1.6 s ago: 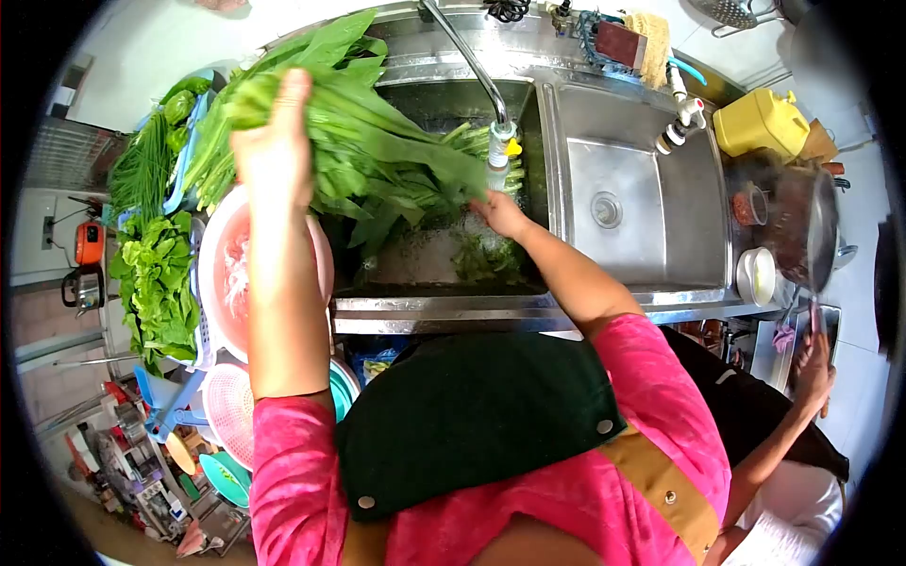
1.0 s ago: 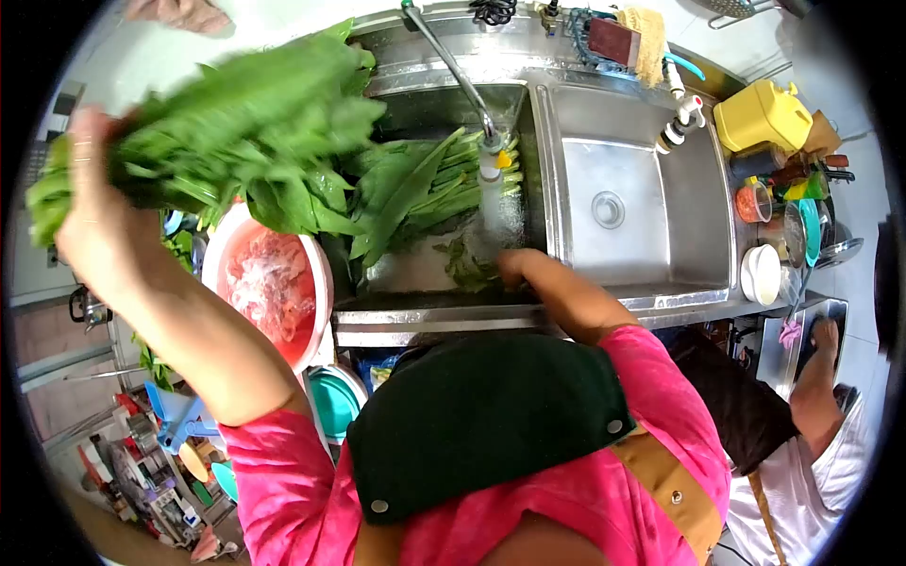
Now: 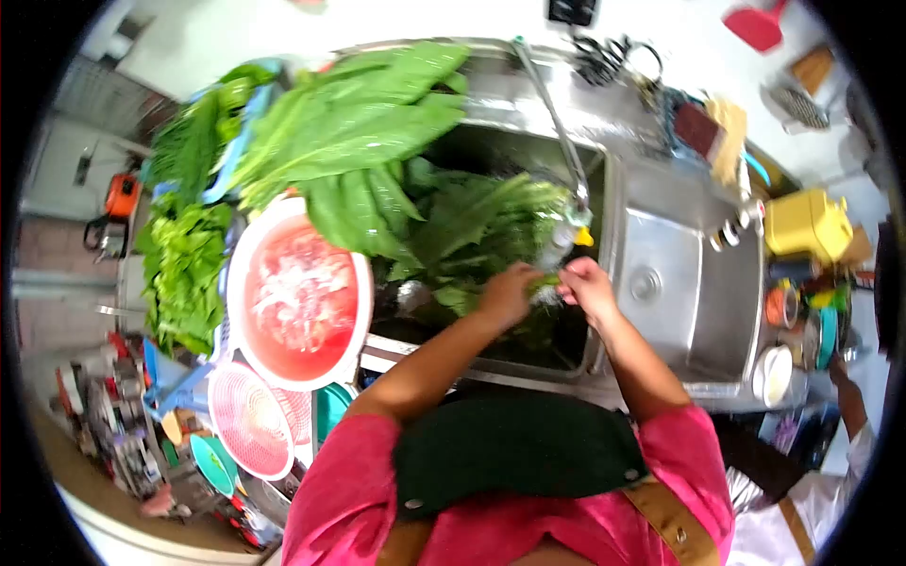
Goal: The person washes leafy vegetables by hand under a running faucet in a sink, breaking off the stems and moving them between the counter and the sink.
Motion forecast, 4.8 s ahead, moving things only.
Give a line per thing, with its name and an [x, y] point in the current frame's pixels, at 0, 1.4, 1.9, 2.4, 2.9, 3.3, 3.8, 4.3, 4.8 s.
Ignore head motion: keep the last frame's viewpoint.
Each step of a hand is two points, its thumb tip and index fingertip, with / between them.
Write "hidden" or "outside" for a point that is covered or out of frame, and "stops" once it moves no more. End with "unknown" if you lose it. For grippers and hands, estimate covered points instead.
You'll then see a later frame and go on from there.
bunch of long leafy greens: [510, 304] [487, 282] [523, 269] [567, 259] [535, 263] [485, 222] [215, 17] [314, 125] [312, 131]
left hand: [533, 296]/[539, 278] [474, 245]/[467, 240] [527, 218]/[518, 213] [542, 286]/[532, 252] [549, 245]/[541, 236] [480, 185]/[474, 178] unknown
right hand: [562, 272]/[569, 270] [561, 290]/[563, 284] [513, 287]/[534, 235] [597, 201]/[588, 199] [525, 258]/[531, 238] [497, 291]/[504, 252] [525, 282]/[526, 281] [542, 290]/[548, 287] [517, 231]/[521, 233]

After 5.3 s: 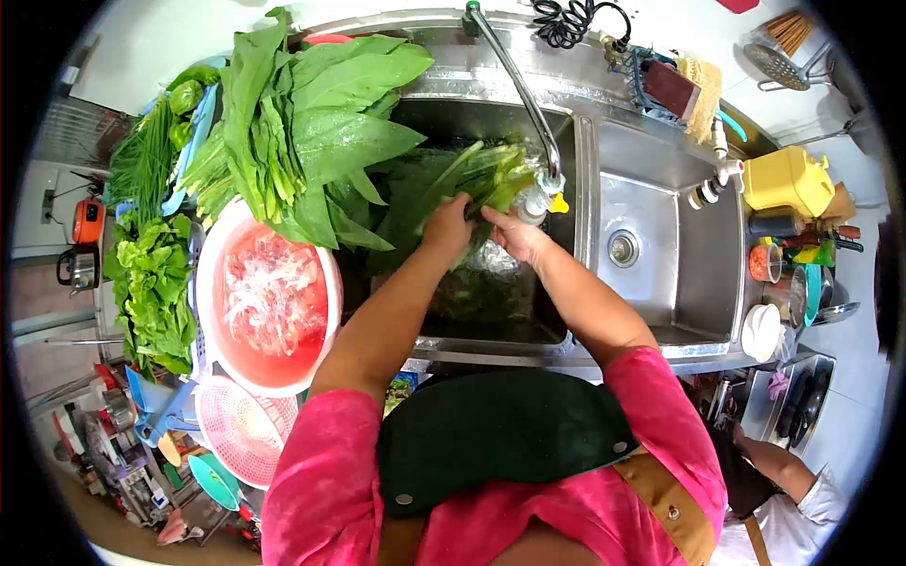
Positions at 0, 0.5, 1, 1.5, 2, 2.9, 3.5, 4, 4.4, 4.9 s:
bunch of long leafy greens: [467, 191] [477, 234] [454, 268] [423, 262] [470, 254] [471, 255] [462, 281] [448, 283] [334, 279] [473, 224]
left hand: [476, 230]/[465, 210] [484, 242]/[483, 231] [463, 256]/[459, 251] [430, 254]/[419, 238] [497, 246]/[493, 239] [486, 244]/[482, 233] [471, 272]/[470, 258] [458, 264]/[454, 253] [290, 299]/[283, 284] [469, 231]/[467, 215]
right hand: [483, 209]/[485, 203] [522, 227]/[526, 224] [498, 263]/[498, 265] [497, 231]/[500, 227] [523, 230]/[524, 218] [524, 230]/[530, 227] [519, 244]/[523, 251] [474, 248]/[472, 247] [501, 218]/[502, 217] [495, 216]/[499, 212]

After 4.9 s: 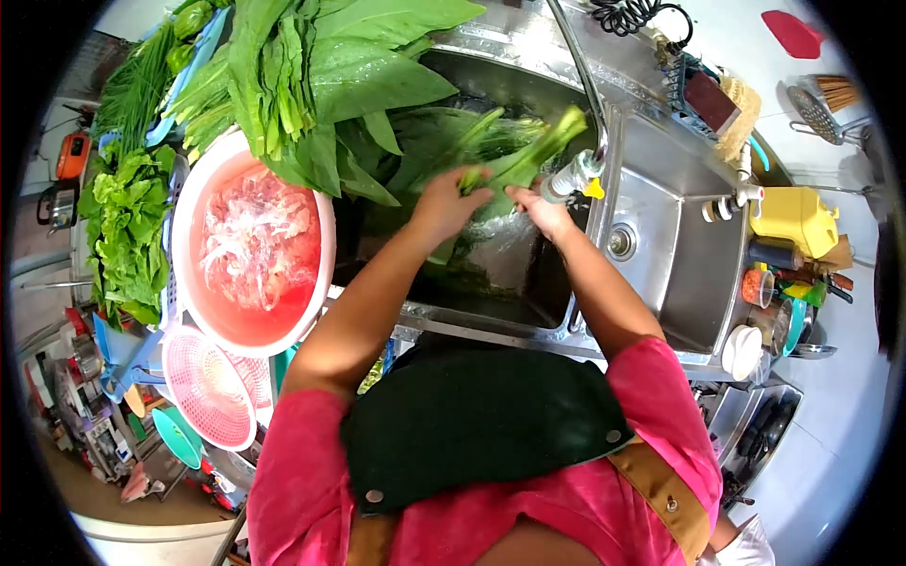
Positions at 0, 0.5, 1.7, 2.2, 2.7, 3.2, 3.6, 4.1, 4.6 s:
bunch of long leafy greens: [488, 191] [486, 234] [464, 222] [521, 237] [487, 235] [460, 250] [458, 244] [451, 243] [464, 244]
left hand: [487, 198]/[487, 181] [511, 236]/[509, 212] [476, 187]/[474, 185] [560, 231]/[561, 219] [530, 235]/[531, 214] [506, 261]/[513, 241] [503, 270]/[500, 258] [511, 257]/[504, 239] [503, 219]/[494, 210]
right hand: [510, 187]/[513, 184] [548, 211]/[545, 217] [526, 210]/[522, 214] [650, 279]/[649, 288] [716, 300]/[710, 305] [617, 281]/[610, 269] [570, 260]/[569, 245] [520, 236]/[525, 238] [526, 217]/[522, 213]

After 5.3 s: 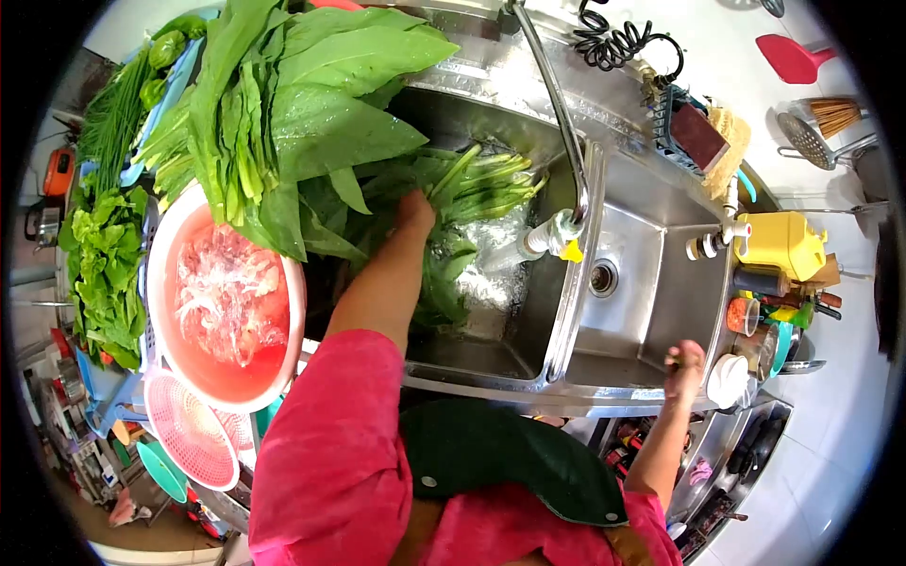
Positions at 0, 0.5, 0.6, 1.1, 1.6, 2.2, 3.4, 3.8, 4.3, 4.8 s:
bunch of long leafy greens: [436, 269] [415, 271] [413, 279] [442, 309] [488, 275] [407, 233] [418, 285] [422, 279] [438, 295] [427, 297]
left hand: [428, 202]/[418, 196] [436, 277]/[437, 252] [436, 284]/[437, 259] [485, 303]/[479, 286] [434, 195]/[437, 186] [451, 191]/[440, 177] [435, 285]/[428, 256] [431, 268]/[431, 249] [489, 288]/[479, 271] [453, 269]/[443, 251]
right hand: [691, 341]/[687, 338] [536, 243]/[532, 244] [536, 249]/[534, 253] [507, 282]/[504, 288] [636, 321]/[625, 322] [685, 438]/[686, 439] [498, 274]/[501, 261] [509, 252]/[508, 246] [505, 265]/[505, 260] [614, 237]/[611, 241]

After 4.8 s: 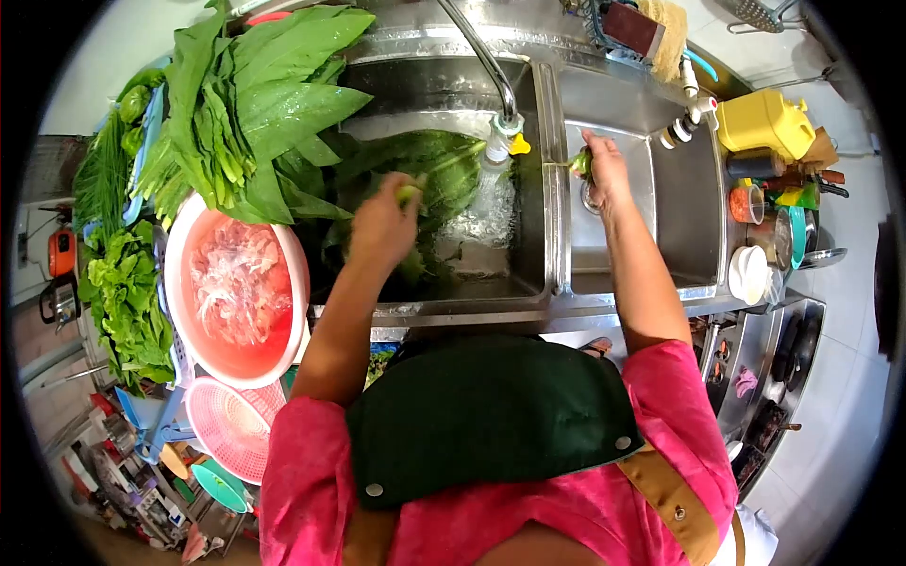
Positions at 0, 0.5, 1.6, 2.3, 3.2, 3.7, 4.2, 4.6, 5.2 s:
bunch of long leafy greens: [403, 226] [376, 236] [430, 224] [370, 218] [398, 208] [405, 233] [430, 231] [426, 217] [345, 163]
left hand: [419, 195]/[408, 183] [379, 210]/[355, 194] [482, 213]/[473, 194] [342, 188]/[333, 182] [417, 186]/[416, 167] [464, 205]/[456, 189] [475, 203]/[460, 189] [455, 190]/[442, 178] [350, 121]/[332, 119]
right hand: [573, 137]/[573, 142] [454, 180]/[455, 185] [495, 185]/[493, 189] [485, 178]/[481, 178] [452, 205]/[451, 203] [464, 199]/[475, 180] [496, 187]/[489, 185] [480, 177]/[473, 172] [485, 205]/[480, 194]

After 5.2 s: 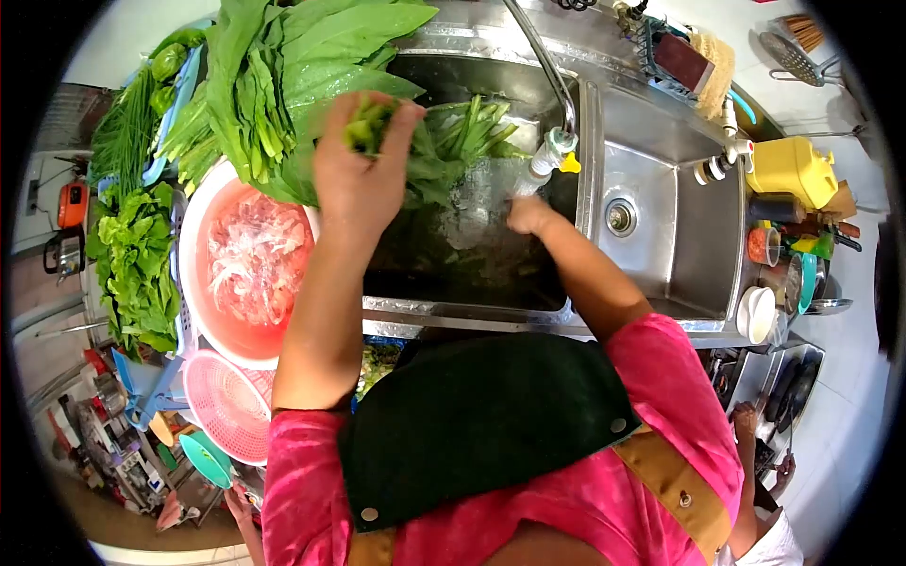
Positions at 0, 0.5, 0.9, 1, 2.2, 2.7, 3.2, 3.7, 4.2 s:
bunch of long leafy greens: [403, 156] [508, 200] [591, 181] [581, 182] [464, 217] [481, 225] [469, 226] [418, 160] [470, 154]
left hand: [415, 114]/[396, 109] [531, 142]/[518, 129] [496, 255]/[501, 220] [492, 243]/[492, 214] [505, 207]/[495, 183] [518, 224]/[512, 200] [506, 213]/[497, 204] [427, 120]/[411, 113] [513, 139]/[477, 126]
right hand: [515, 214]/[511, 202] [509, 171]/[521, 158] [613, 140]/[607, 136] [579, 154]/[579, 147] [504, 218]/[511, 214] [552, 196]/[558, 197] [522, 193]/[526, 193] [490, 243]/[514, 179] [498, 183]/[511, 160]

